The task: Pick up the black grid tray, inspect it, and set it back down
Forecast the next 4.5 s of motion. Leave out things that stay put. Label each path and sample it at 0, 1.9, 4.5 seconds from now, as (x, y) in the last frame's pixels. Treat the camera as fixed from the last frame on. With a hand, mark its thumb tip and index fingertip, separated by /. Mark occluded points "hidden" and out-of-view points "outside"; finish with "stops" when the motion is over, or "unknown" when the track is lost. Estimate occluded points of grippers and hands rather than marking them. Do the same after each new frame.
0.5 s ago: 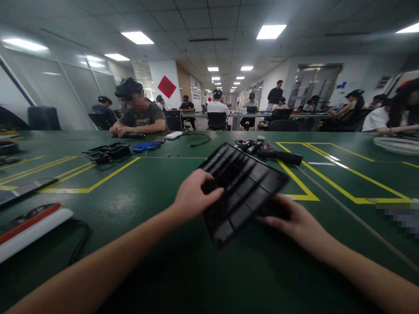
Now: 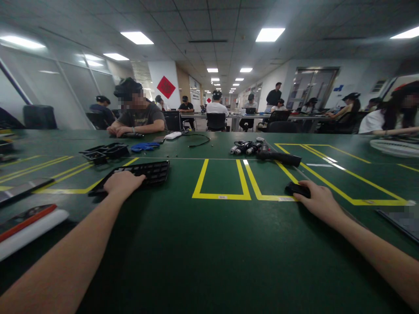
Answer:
left hand: (149, 175)/(134, 179) (151, 177)/(132, 177) (240, 209)/(233, 213)

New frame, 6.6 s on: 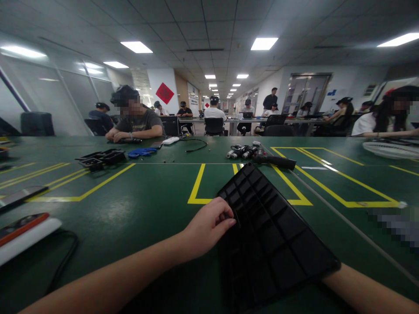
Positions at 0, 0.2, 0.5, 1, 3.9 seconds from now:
black grid tray: (270, 237) (270, 238) (269, 237) (227, 188) (176, 160)
left hand: (231, 222)/(232, 222) (231, 214)/(229, 214) (237, 226)/(231, 211) (210, 191)/(203, 185) (175, 170)/(170, 175)

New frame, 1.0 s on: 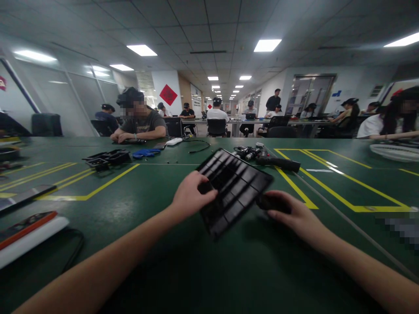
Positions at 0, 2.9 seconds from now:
black grid tray: (230, 190) (180, 162)
left hand: (213, 192)/(206, 187) (178, 171)/(173, 176)

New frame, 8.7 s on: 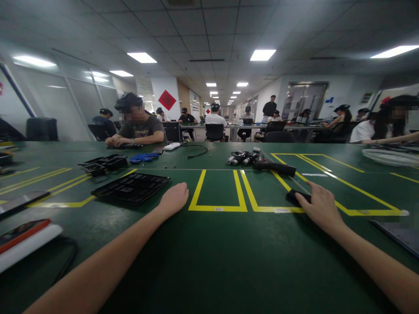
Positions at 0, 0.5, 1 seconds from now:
right hand: (298, 192)/(306, 183) (296, 195)/(301, 187) (297, 198)/(300, 190)

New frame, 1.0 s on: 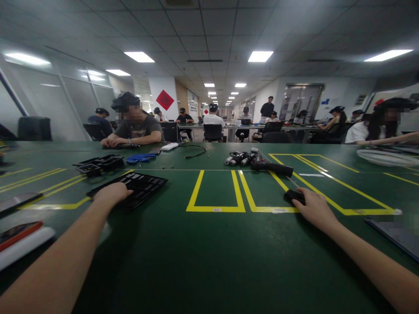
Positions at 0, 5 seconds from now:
black grid tray: (133, 188) (268, 247)
left hand: (137, 190)/(124, 191) (237, 251)/(233, 230)

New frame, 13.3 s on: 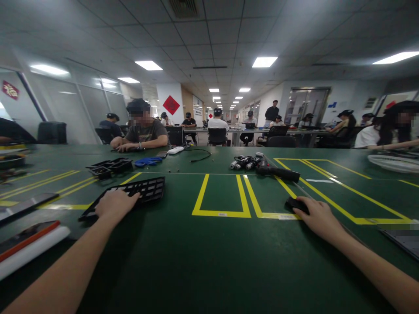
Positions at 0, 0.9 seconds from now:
left hand: (142, 191)/(131, 197) (181, 203)/(179, 206)

